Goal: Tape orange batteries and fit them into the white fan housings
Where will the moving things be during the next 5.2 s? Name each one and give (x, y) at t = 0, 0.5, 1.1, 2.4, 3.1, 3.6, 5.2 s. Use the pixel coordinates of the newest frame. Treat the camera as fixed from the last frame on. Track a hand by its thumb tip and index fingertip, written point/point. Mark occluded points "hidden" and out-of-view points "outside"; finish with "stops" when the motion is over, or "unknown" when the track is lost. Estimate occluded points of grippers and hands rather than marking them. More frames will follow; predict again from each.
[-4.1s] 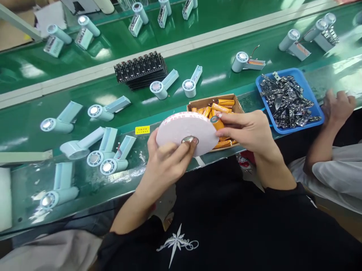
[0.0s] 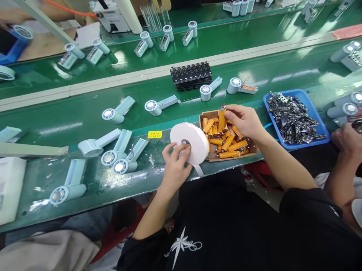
white tape roll: (189, 143) (196, 139) (202, 137) (192, 147) (192, 147) (192, 147) (180, 149)
orange battery: hidden (225, 132) (246, 119) (246, 92) (237, 102) hidden (255, 90)
pale fan housing: (209, 89) (209, 89) (209, 89) (230, 99) (234, 99) (233, 95) (246, 91)
left hand: (185, 158)/(192, 146) (196, 156)/(206, 143) (214, 155)/(210, 137) (221, 100)/(223, 101) (227, 100)/(228, 99) (232, 92)/(232, 92) (185, 161)/(180, 150)

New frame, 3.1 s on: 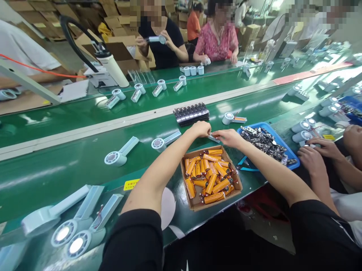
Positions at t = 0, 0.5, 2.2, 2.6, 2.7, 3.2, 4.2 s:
white tape roll: (166, 207) (166, 207) (154, 213) (140, 199) (157, 197) (177, 197) (177, 200)
left hand: (206, 136)/(208, 135) (209, 129)/(210, 129) (166, 217)/(158, 207) (163, 208)/(149, 192) (171, 208)/(161, 194) (182, 210)/(182, 197) (174, 212)/(183, 199)
right hand: (216, 138)/(210, 135) (213, 138)/(210, 135) (203, 199)/(200, 192) (205, 182)/(206, 178) (209, 161)/(208, 157) (202, 167)/(204, 156) (209, 164)/(208, 145)

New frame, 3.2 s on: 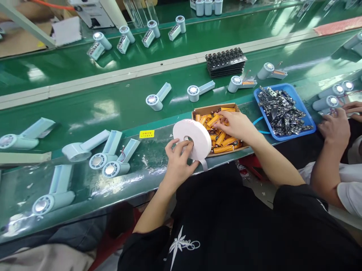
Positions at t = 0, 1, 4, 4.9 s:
white tape roll: (192, 139) (192, 141) (165, 167) (166, 148)
orange battery: hidden (238, 109) (236, 83) (236, 83)
left hand: (193, 156)/(194, 145) (187, 156)/(195, 146) (170, 178)/(170, 164) (172, 163)/(167, 153)
right hand: (214, 123)/(217, 114) (226, 111)/(226, 94) (225, 115)/(222, 113) (205, 129)/(194, 127)

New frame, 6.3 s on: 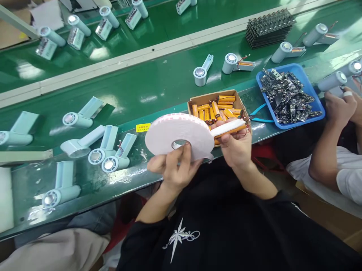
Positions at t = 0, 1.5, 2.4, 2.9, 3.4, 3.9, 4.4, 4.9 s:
white tape roll: (179, 138) (167, 146) (167, 146) (161, 149) (164, 143) (179, 142) stops
orange battery: (229, 129) (229, 67) (215, 60) stops
pale fan housing: (203, 71) (219, 81) (209, 68) stops
left hand: (199, 157)/(192, 144) (213, 82)/(215, 82) (195, 102)/(196, 91) (173, 160)/(164, 154) (173, 159)/(167, 147) (176, 157)/(180, 146) stops
right hand: (222, 128)/(216, 121) (225, 79)/(224, 67) (251, 87)/(244, 81) (203, 179)/(193, 165) (198, 131)/(194, 120) (201, 133)/(193, 126) (202, 133)/(198, 125) (223, 102)/(224, 88)

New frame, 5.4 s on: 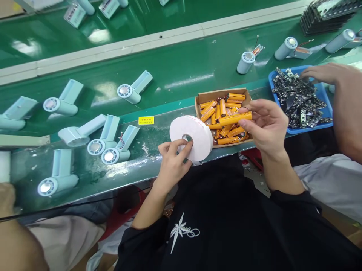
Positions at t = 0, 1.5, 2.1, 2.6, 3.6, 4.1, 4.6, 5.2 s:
white tape roll: (191, 139) (199, 136) (175, 143) (175, 143) (175, 143) (166, 139) (163, 137) (183, 133)
orange battery: (235, 118) (244, 125) (258, 103) (207, 47) (197, 55) (192, 59) stops
pale fan housing: (134, 88) (134, 88) (154, 78) (174, 87) (170, 78) (179, 63) stops
left hand: (185, 154)/(193, 143) (212, 153)/(206, 141) (164, 92)/(156, 88) (174, 88)/(175, 90) (177, 75)/(179, 73) (175, 155)/(171, 143) (176, 148)/(164, 136) (187, 147)/(187, 137)
right hand: (237, 122)/(246, 104) (237, 123)/(243, 101) (253, 114)/(265, 90) (205, 79)/(207, 53) (177, 89)/(176, 78) (222, 151)/(213, 132) (218, 168)/(216, 164) (211, 101)/(209, 86)

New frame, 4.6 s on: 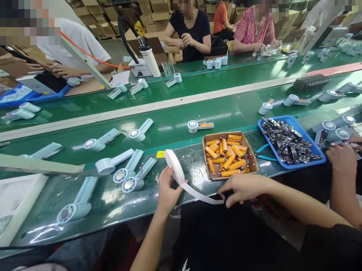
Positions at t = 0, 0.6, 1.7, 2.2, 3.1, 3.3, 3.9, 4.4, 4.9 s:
white tape roll: (175, 167) (192, 165) (199, 159) (182, 174) stops
orange battery: hidden (216, 139) (231, 152) (242, 157) (204, 127) (200, 125) (205, 124) (208, 128) (210, 127)
pale fan housing: (140, 130) (140, 130) (140, 130) (140, 130) (191, 133) (190, 132) (196, 129) (198, 129) (203, 128)
left hand: (184, 178)/(175, 167) (194, 178)/(194, 168) (199, 178)/(208, 167) (176, 181)/(174, 168) (191, 136)/(192, 138) (195, 131)/(195, 132) (199, 123)/(200, 123) (201, 121)/(202, 121) (204, 121)/(205, 121)
right hand: (222, 199)/(220, 196) (214, 141)/(212, 131) (235, 149)/(229, 142) (241, 161)/(252, 136) (203, 132)/(199, 122) (198, 128)/(194, 123) (202, 127)/(202, 120) (205, 129)/(201, 126) (207, 125)/(208, 123)

